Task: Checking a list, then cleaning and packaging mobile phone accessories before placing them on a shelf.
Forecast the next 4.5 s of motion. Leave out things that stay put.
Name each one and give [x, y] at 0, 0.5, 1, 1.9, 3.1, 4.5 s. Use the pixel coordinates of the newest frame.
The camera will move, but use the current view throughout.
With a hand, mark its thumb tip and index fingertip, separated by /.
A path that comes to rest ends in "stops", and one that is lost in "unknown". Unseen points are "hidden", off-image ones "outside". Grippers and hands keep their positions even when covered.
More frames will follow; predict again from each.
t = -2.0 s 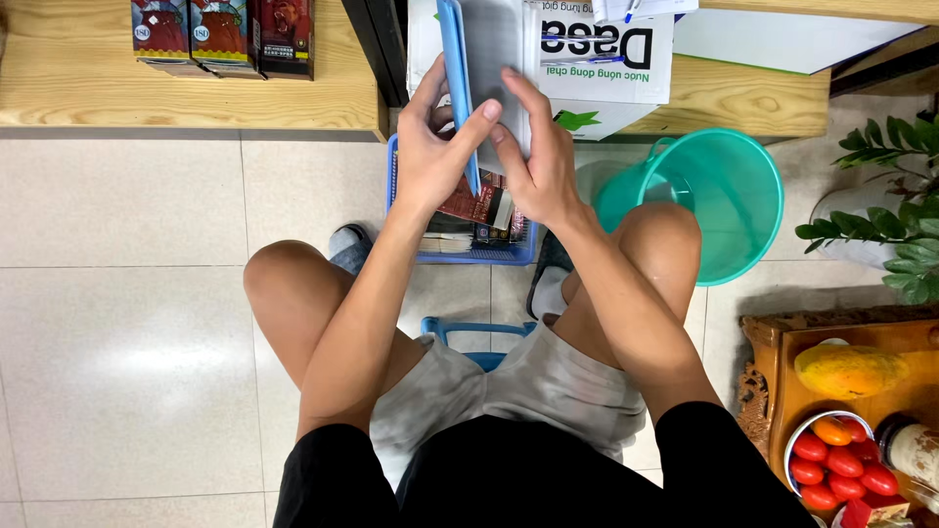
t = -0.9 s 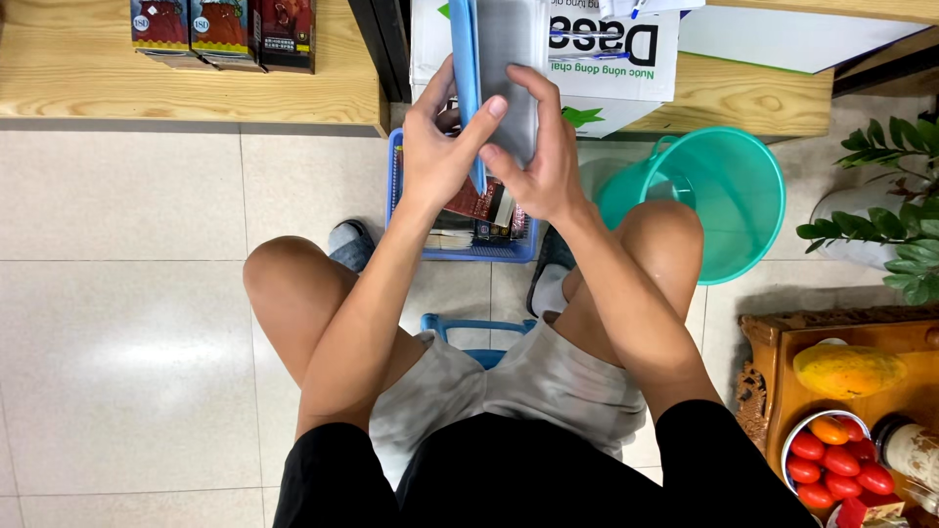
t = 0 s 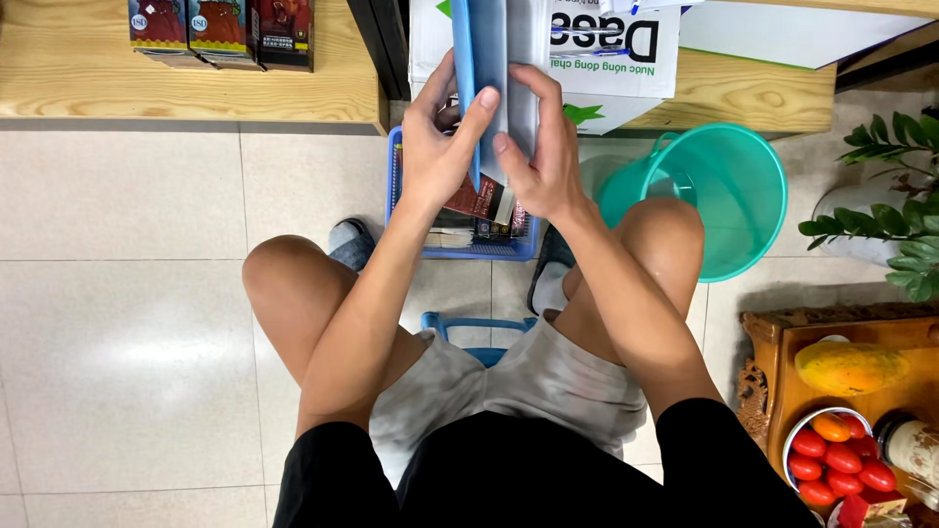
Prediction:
stack of screen protectors in blue and white sleeves: [489, 76] [486, 77] [479, 76] [433, 105] [421, 97] outside
blue and white pen: [637, 6] [637, 6] [637, 6] [637, 6] [637, 6] outside
left hand: [490, 92]/[481, 49] [487, 92]/[469, 47] [484, 89]/[465, 48] [449, 80]/[415, 73] [463, 75]/[389, 74] [497, 131]/[467, 76]
right hand: [500, 133]/[517, 72] [506, 121]/[497, 78] [483, 144]/[500, 72] [470, 161]/[478, 73] [465, 160]/[489, 160] outside

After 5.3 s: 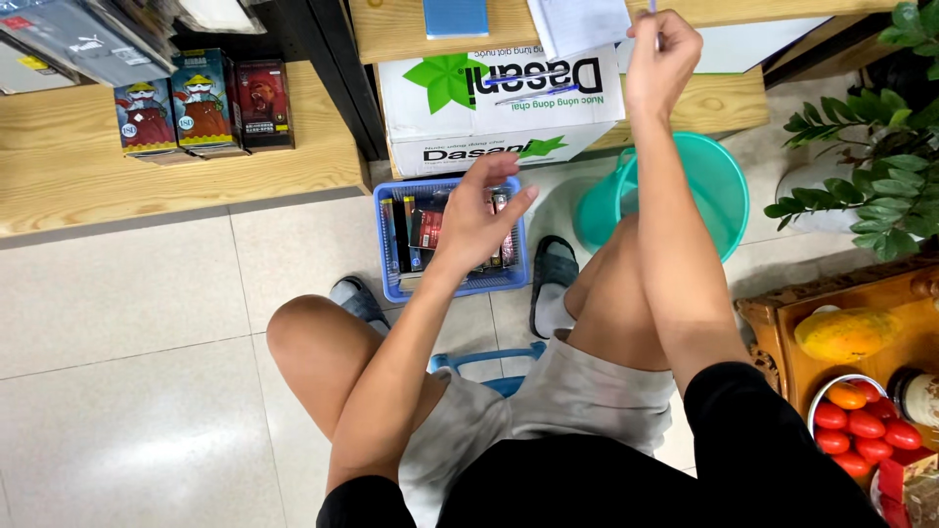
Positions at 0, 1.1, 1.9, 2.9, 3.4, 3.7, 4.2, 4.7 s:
white handwritten notebook: [581, 23] [581, 29] [614, 71] [628, 261] [637, 251] [623, 240] stops
blue and white pen: [654, 22] [596, 104] [659, 110] [705, 285] [728, 305] [728, 289] [716, 298] [714, 301]
left hand: [531, 189]/[517, 161] [530, 194]/[519, 169] [534, 189]/[526, 159] [604, 293]/[587, 261] [604, 286]/[595, 247] [595, 276]/[583, 236] stops
right hand: [645, 24]/[631, 42] [612, 38]/[594, 57] [617, 103]/[614, 141] [745, 287]/[672, 257] [661, 270]/[668, 263] [652, 256]/[657, 250] [650, 263]/[652, 262] [648, 266]/[652, 267]

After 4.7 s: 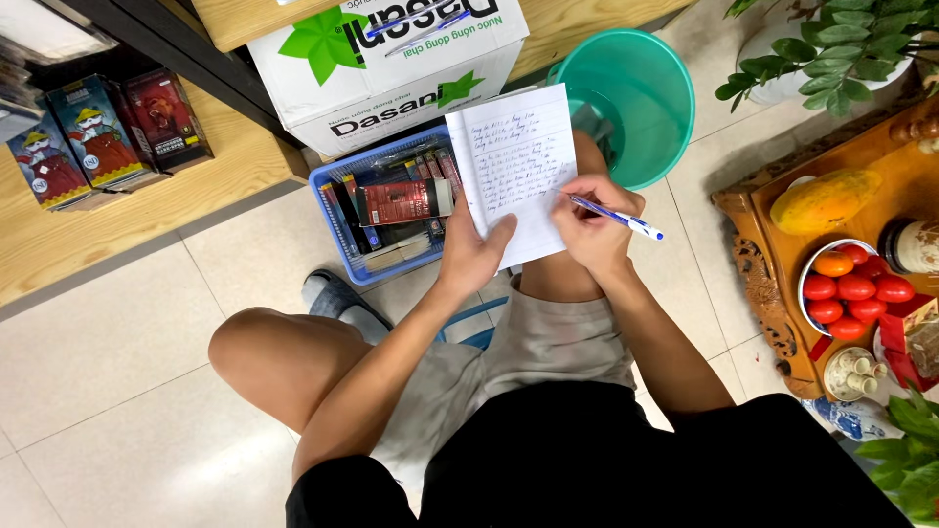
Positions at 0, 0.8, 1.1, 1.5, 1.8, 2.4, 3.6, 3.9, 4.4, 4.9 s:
white handwritten notebook: [518, 176] [516, 176] [516, 178] [517, 175] [517, 176] [518, 177] [439, 131] [410, 116] [420, 122] [433, 95]
blue and white pen: [612, 216] [608, 213] [609, 215] [612, 214] [614, 213] [615, 213] [557, 195] [423, 186] [419, 174] [430, 156]
left hand: [508, 214]/[493, 177] [506, 212]/[492, 178] [507, 214]/[494, 177] [508, 212]/[494, 176] [509, 213]/[495, 177] [510, 214]/[495, 178] [433, 172]/[399, 139] [410, 166]/[408, 135] [421, 152]/[408, 142] [441, 158]/[417, 127]
right hand: [563, 192]/[565, 192] [561, 190]/[562, 191] [559, 194]/[560, 193] [564, 191]/[565, 191] [566, 191]/[567, 190] [568, 190]/[570, 191] [575, 200]/[518, 153] [405, 240]/[392, 138] [495, 174]/[555, 119] [457, 180]/[460, 177]

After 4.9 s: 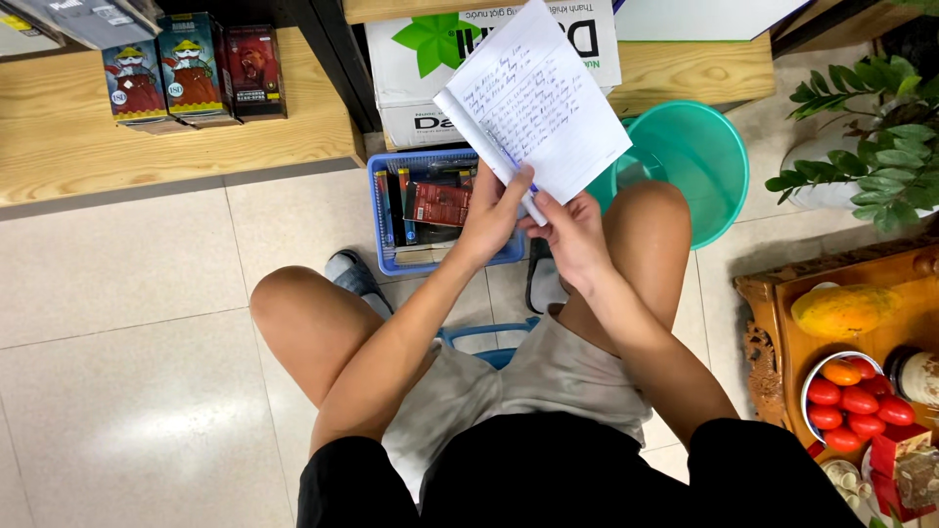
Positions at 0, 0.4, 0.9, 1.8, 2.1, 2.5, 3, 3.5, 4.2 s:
white handwritten notebook: [534, 111] [595, 13] [590, 5] hidden hidden hidden hidden hidden hidden
blue and white pen: [514, 166] [572, 13] [567, 11] hidden hidden hidden hidden hidden hidden
red and black cardboard packaging box: [439, 204] [439, 204] [439, 204] [438, 202] [437, 202] [433, 208] [473, 150] [479, 140] [452, 141]
left hand: [523, 170]/[506, 137] [537, 172]/[516, 146] [552, 207]/[539, 186] [537, 190]/[538, 180] [535, 189]/[534, 179] [489, 150]/[489, 138] [473, 175]/[476, 123] [479, 150]/[459, 101] [486, 141]/[425, 83]
right hand: [534, 193]/[536, 192] [577, 34]/[563, 45] outside/[548, 10] [463, 235]/[458, 191] [466, 231]/[460, 194] [417, 214]/[436, 181] [486, 137]/[488, 132] [522, 94]/[501, 84] [497, 118]/[493, 121]

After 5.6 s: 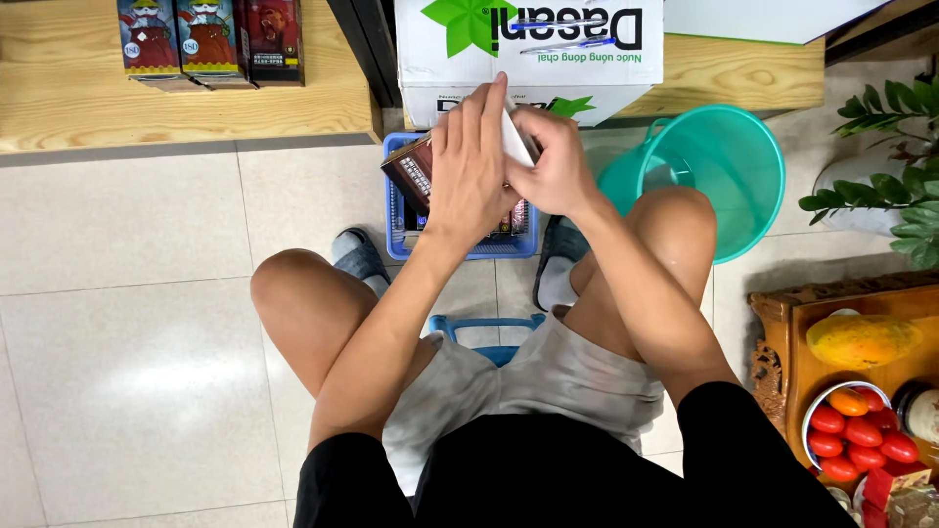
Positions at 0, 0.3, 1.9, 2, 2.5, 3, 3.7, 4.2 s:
stack of screen protectors in blue and white sleeves: hidden outside outside outside outside outside [575, 46] [612, 58]
red and black cardboard packaging box: [448, 158] [435, 127] [444, 163] [453, 166] [464, 172] [451, 162] [462, 155] [490, 146]
left hand: [506, 166]/[501, 81] [508, 136]/[428, 48] [530, 175]/[476, 67] [539, 181]/[488, 75] [549, 196]/[513, 92] [532, 173]/[484, 70] [537, 163]/[498, 74] [551, 159]/[514, 66]
right hand: [497, 149]/[521, 151] [540, 36]/[527, 38] outside outside outside outside [550, 70]/[582, 37] [589, 82]/[628, 64]

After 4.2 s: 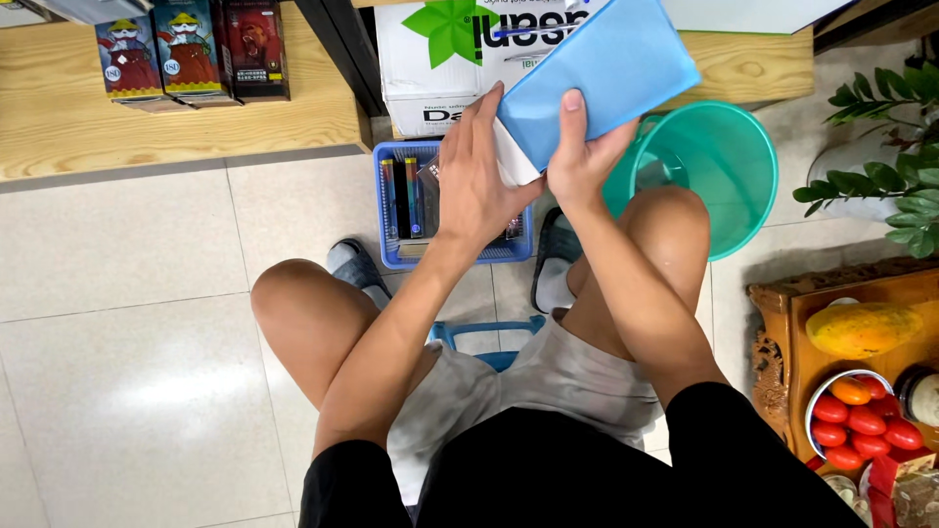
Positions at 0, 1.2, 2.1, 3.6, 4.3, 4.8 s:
stack of screen protectors in blue and white sleeves: [594, 81] [528, 122] [481, 158] hidden hidden hidden
red and black cardboard packaging box: [477, 169] [486, 155] [442, 146] [476, 126] [477, 146] [469, 126]
left hand: [540, 178]/[496, 90] [542, 170]/[485, 93] [506, 148]/[486, 111] [394, 122]/[371, 76] [505, 157]/[444, 83] [430, 104]/[432, 84]
right hand: [574, 101]/[612, 80] [567, 155]/[586, 104] [503, 136]/[495, 135] [477, 159]/[495, 109] [478, 163]/[517, 96] [491, 150]/[485, 118]

